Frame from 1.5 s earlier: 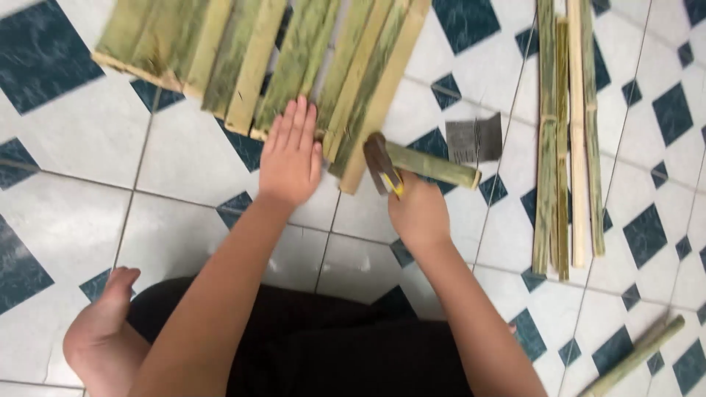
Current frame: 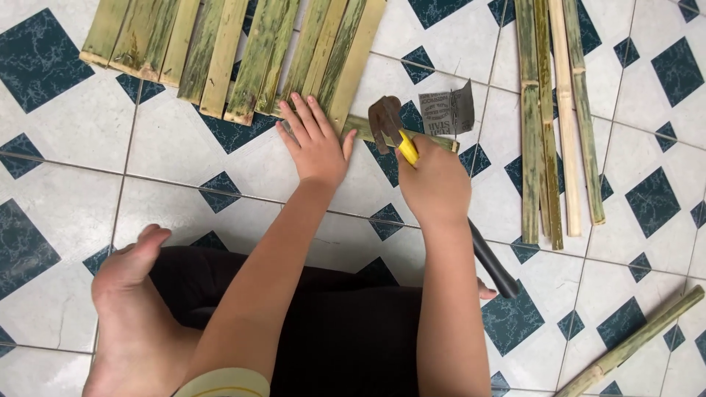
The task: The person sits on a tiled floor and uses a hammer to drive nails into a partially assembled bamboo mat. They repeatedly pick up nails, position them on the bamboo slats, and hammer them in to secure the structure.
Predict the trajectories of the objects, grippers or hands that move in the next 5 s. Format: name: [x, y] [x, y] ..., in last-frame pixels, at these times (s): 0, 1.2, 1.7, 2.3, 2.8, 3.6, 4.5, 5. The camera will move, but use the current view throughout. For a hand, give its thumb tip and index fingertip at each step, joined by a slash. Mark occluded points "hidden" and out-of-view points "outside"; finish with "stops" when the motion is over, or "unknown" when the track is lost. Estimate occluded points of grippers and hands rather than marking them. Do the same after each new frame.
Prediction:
claw hammer with yellow and black handle: [425, 171] [420, 192] [363, 190] [319, 195] [319, 191] [318, 195] [314, 190] [312, 195]
partially assembled bamboo slat mat: [248, 50] [249, 59] [246, 62] [239, 69] [242, 66] [239, 73] [233, 75] [233, 81]
left hand: [351, 123]/[309, 95] [298, 142]/[278, 111] [232, 142]/[207, 128] [234, 137]/[205, 127] [234, 137]/[207, 126] [232, 134]/[204, 123] stops
right hand: [404, 155]/[409, 157] [402, 184]/[403, 180] [339, 184]/[347, 176] [286, 200]/[304, 184] [283, 192]/[302, 186] [278, 192]/[301, 187] [272, 186]/[298, 186] [270, 193]/[296, 187]

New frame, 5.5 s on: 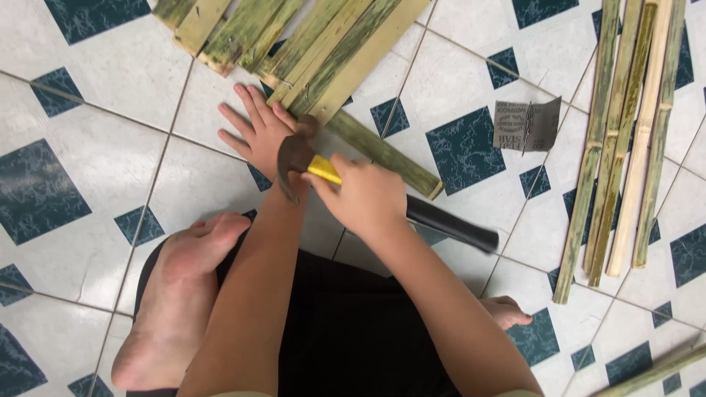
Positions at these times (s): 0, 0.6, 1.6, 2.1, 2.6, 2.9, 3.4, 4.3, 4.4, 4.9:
claw hammer with yellow and black handle: [357, 186] [381, 175] [370, 159] [371, 153] [359, 149] [364, 140] [367, 148] [383, 151] [372, 149] [376, 147]
partially assembled bamboo slat mat: [295, 36] [294, 39] [301, 42] [304, 43] [304, 42] [307, 35] [311, 48] [303, 25] [306, 50] [303, 39]
left hand: [275, 98]/[248, 79] [274, 102]/[246, 83] [275, 83]/[236, 69] [280, 82]/[245, 69] [281, 84]/[246, 74] [281, 75]/[244, 66] [286, 84]/[249, 73] stops
right hand: [315, 175]/[341, 170] [351, 152]/[367, 169] [350, 148]/[355, 155] [350, 143]/[362, 150] [342, 145]/[348, 119] [347, 142]/[359, 145] [350, 145]/[359, 137] [371, 154]/[373, 152] [366, 158]/[360, 133] [368, 152]/[368, 139]

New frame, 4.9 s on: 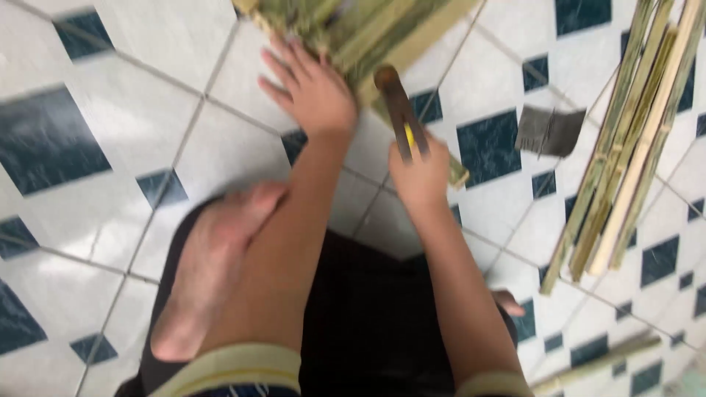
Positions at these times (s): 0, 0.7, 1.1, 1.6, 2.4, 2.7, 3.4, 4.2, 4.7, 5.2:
claw hammer with yellow and black handle: [411, 143] [408, 166] [407, 173] [405, 172] [407, 175] [400, 176] [398, 173] [425, 163] [410, 152] [419, 161]
partially assembled bamboo slat mat: [355, 24] [355, 5] [358, 35] [359, 22] [359, 21] [355, 30] [357, 22] [356, 43] [357, 39] [361, 44]
left hand: [327, 62]/[292, 44] [325, 64]/[292, 48] [329, 71]/[296, 54] [329, 72]/[297, 54] [329, 75]/[297, 55] [329, 77]/[298, 58] [328, 72]/[298, 52] stops
right hand: [404, 146]/[404, 134] [402, 167]/[408, 146] [402, 168]/[402, 150] [397, 169]/[397, 157] [403, 167]/[403, 149] [400, 171]/[401, 159] [398, 168]/[398, 158] [413, 143]/[406, 163] [399, 130]/[392, 145] [410, 147]/[408, 147]

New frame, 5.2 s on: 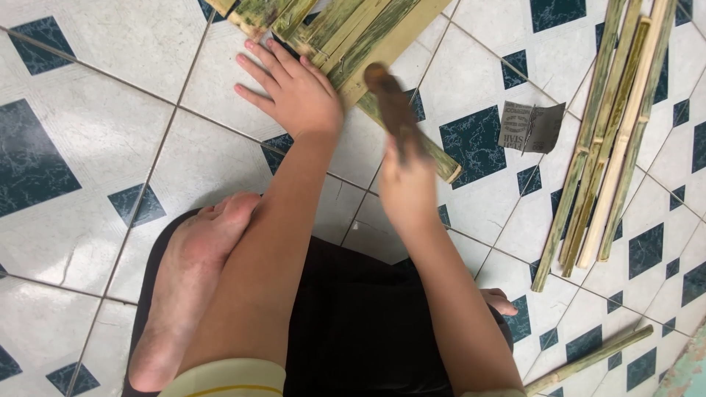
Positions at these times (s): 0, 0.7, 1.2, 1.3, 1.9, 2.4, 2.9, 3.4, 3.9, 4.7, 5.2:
claw hammer with yellow and black handle: [402, 149] [390, 137] [410, 144] [404, 117] [423, 139] [397, 135] [399, 137] [417, 144] [388, 152] [430, 157] [460, 193]
partially assembled bamboo slat mat: [336, 25] [344, 24] [344, 27] [343, 13] [341, 10] [339, 15] [345, 32] [336, 14] [340, 7] [343, 25] [333, 40]
left hand: [305, 56]/[268, 36] [306, 50]/[269, 28] [307, 48]/[269, 27] [309, 49]/[270, 27] [309, 52]/[269, 33] [309, 53]/[268, 33] [309, 54]/[267, 34] [308, 61]/[265, 42] [309, 64]/[269, 46] [310, 68]/[271, 49] [276, 145]/[275, 145]
right hand: [391, 135]/[390, 134] [383, 130]/[382, 132] [397, 138]/[393, 125] [398, 118]/[397, 122] [411, 127]/[405, 129] [402, 131]/[391, 135] [406, 132]/[398, 145] [413, 140]/[410, 141] [398, 139]/[386, 156] [439, 154]/[421, 163] [501, 149]/[455, 180]

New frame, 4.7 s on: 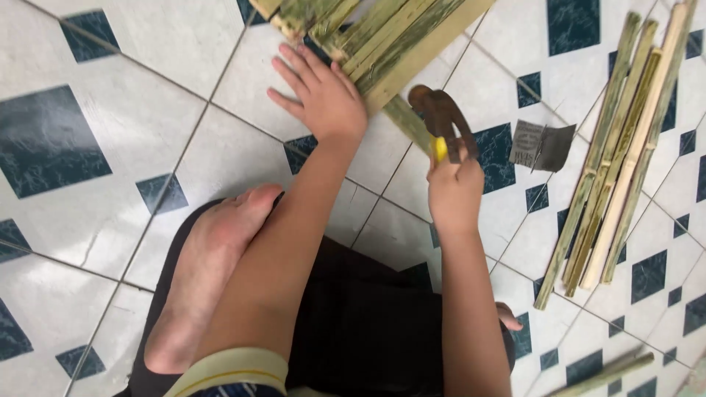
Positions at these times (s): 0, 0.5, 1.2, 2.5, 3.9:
claw hammer with yellow and black handle: [443, 157] [472, 187] [444, 187] [426, 182] [431, 177]
partially assembled bamboo slat mat: [370, 31] [360, 42] [362, 28] [364, 43] [390, 80]
left hand: [335, 70]/[301, 50] [299, 132]/[296, 137] [320, 91]/[305, 91] [326, 95]/[314, 98] [350, 65]/[369, 67]
right hand: [452, 153]/[434, 163] [513, 146]/[467, 174] [482, 142]/[457, 150] [462, 131]/[440, 146] [462, 127]/[444, 162]

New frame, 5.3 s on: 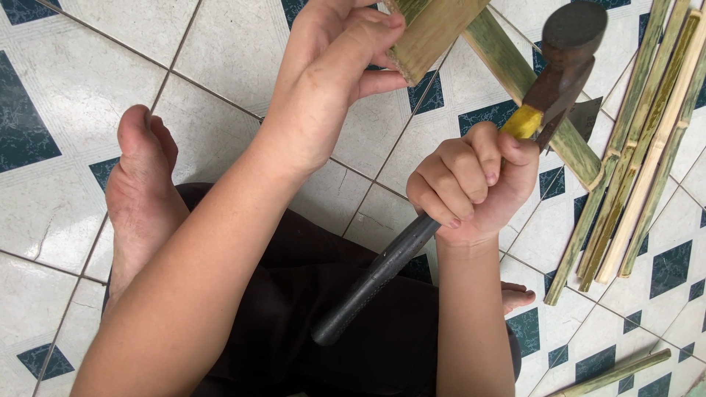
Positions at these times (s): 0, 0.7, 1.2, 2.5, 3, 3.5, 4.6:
claw hammer with yellow and black handle: [485, 165] [494, 173] [490, 171] [470, 163] [485, 156] [507, 146] [536, 145]
partially assembled bamboo slat mat: [436, 22] [482, 39] [520, 52] [567, 20] outside outside outside
right hand: [505, 140]/[502, 176] [526, 172]/[525, 197] [512, 170]/[522, 195] [498, 154]/[494, 174] [512, 144]/[507, 170] [538, 120]/[538, 155] [588, 103]/[572, 141]

